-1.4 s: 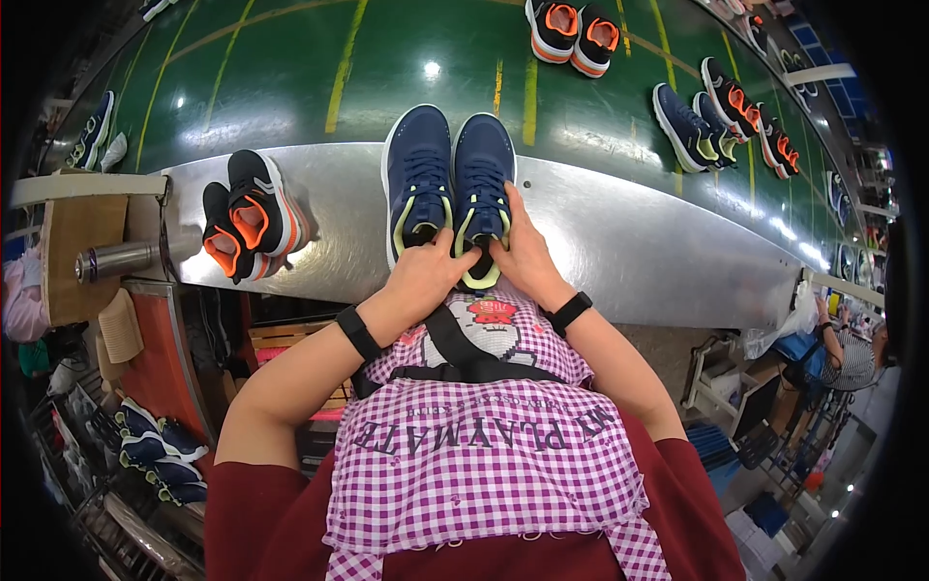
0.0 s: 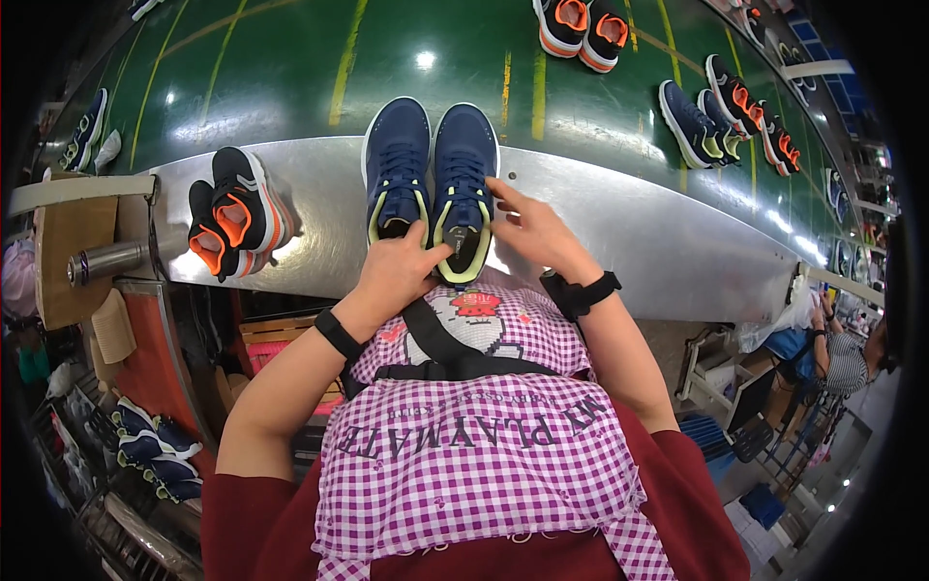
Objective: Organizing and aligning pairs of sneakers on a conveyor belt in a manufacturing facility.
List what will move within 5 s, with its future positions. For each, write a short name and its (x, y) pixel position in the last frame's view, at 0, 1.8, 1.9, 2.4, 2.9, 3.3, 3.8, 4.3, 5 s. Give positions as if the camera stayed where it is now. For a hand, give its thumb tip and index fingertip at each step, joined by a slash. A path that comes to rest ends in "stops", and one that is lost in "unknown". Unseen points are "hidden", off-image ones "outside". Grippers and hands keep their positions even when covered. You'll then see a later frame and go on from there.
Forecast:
pair of navy sneakers with lime lining: (431, 182) (433, 187) (429, 186) (445, 146) (486, 14) stops
black and orange sneaker: (209, 231) (209, 231) (209, 231) (209, 231) (209, 231) (209, 231) (222, 198) (345, 147) (348, 192)
black and orange sneaker: (245, 200) (245, 200) (245, 200) (245, 200) (245, 200) (245, 200) (267, 181) (413, 154) (417, 177)
left hand: (430, 279)/(449, 250) (435, 278)/(451, 256) (438, 276)/(456, 249) (443, 246)/(443, 211) (513, 106)/(526, 62) (304, 239)/(274, 209) (296, 232)/(269, 220) (405, 240)/(392, 220) (429, 246)/(417, 226)
right hand: (490, 230)/(492, 179) (503, 206)/(494, 175) (507, 210)/(490, 174) (524, 228)/(536, 199) (521, 227)/(533, 196) (536, 219)/(545, 190) (538, 211)/(547, 184) (531, 211)/(540, 184) (496, 199)/(501, 190)

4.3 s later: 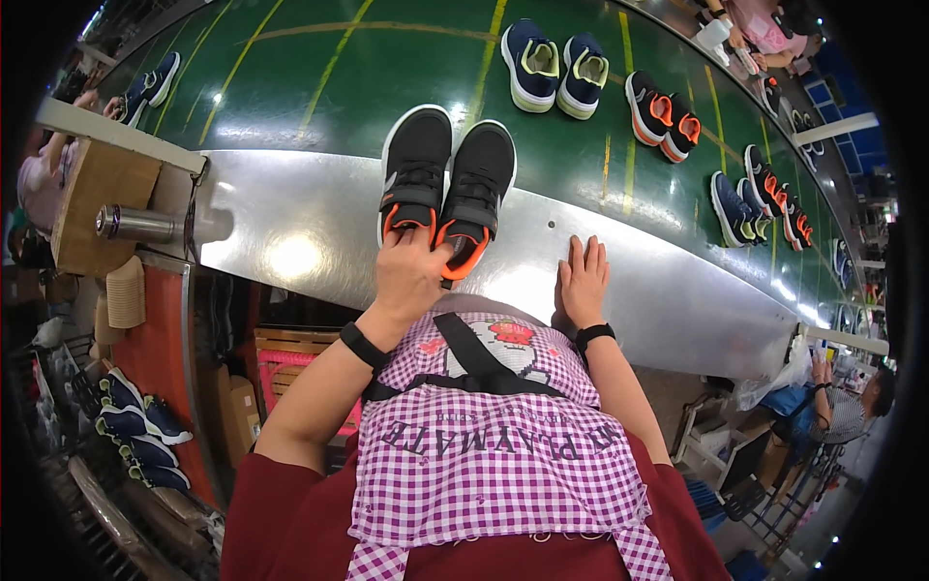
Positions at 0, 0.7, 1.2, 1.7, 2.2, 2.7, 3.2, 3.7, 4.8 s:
black and orange sneaker: (415, 174) (408, 218) (408, 218) (408, 218) (408, 218) (408, 218) (408, 218) (421, 216) (457, 218)
black and orange sneaker: (478, 193) (473, 215) (502, 240) (508, 244) (506, 238) (504, 236) (521, 243) (523, 228) (522, 225)
left hand: (454, 272)/(447, 251) (471, 283)/(464, 262) (493, 280)/(478, 275) (504, 288)/(477, 286) (502, 281)/(479, 286) (507, 281)/(482, 283) (493, 292)/(493, 272) (438, 282)/(442, 249) (439, 218)/(448, 234)
right hand: (564, 264)/(575, 239) (538, 248)/(542, 240) (512, 239)/(509, 279) (505, 217)/(514, 239) (508, 236)/(513, 259) (505, 246)/(515, 276) (536, 269)/(549, 274) (550, 244)/(561, 242) (468, 266)/(474, 258)

